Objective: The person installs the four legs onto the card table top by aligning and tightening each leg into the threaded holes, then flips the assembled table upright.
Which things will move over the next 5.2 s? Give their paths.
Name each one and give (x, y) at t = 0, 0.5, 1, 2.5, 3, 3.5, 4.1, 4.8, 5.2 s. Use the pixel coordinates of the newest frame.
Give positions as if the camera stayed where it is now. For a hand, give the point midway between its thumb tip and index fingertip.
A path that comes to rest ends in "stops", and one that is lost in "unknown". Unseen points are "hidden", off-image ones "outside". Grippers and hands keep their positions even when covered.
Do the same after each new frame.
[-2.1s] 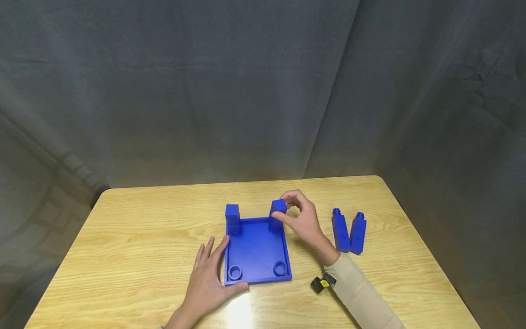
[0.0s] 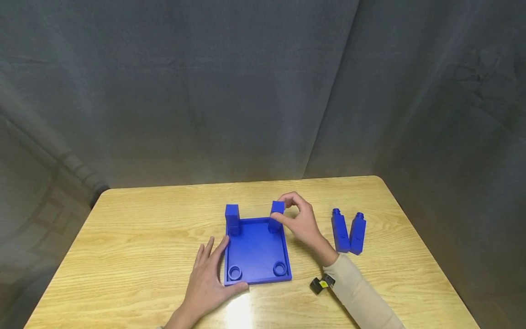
right hand: (278, 210) (275, 208) (279, 208) (278, 208) (278, 209) (277, 209) (280, 207) (323, 226) (347, 239)

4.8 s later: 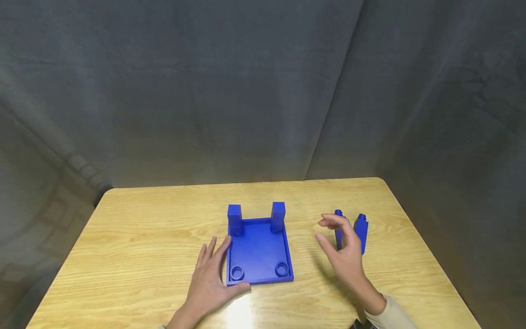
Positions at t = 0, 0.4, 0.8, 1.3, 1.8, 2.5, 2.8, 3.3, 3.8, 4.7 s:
right hand: (325, 227) (350, 240) (360, 240) (353, 238) (350, 238) (347, 242) (344, 243) (344, 244) (346, 243) (359, 240)

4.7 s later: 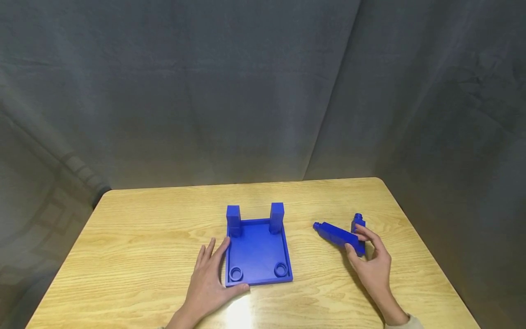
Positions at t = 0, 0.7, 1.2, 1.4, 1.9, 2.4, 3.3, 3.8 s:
blue table leg: (336, 235) (336, 239) (336, 241) (331, 240) (301, 243) (267, 248) (242, 260) (240, 261)
right hand: (358, 239) (356, 240) (357, 235) (349, 233) (313, 229) (275, 235) (245, 253) (238, 255)

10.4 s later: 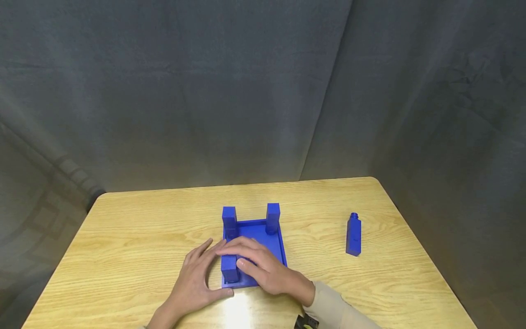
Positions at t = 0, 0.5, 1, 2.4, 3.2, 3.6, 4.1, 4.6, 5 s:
right hand: (228, 259) (228, 266) (229, 268) (269, 250) (351, 240) (358, 239) (357, 241) (365, 241) (371, 236)

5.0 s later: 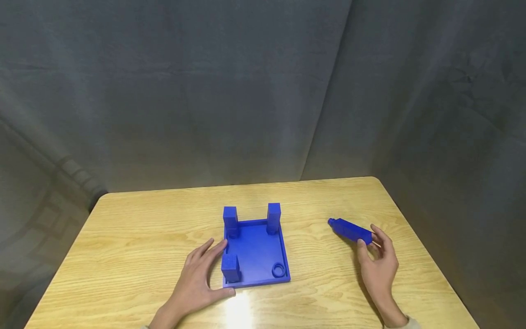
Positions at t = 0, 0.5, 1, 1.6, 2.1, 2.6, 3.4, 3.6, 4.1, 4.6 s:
blue table leg: (351, 231) (353, 238) (347, 246) (321, 250) (295, 255) (285, 257) (280, 261) stops
right hand: (372, 236) (372, 239) (360, 242) (329, 242) (299, 248) (287, 250) (283, 254) (285, 253) (284, 257) (281, 256)

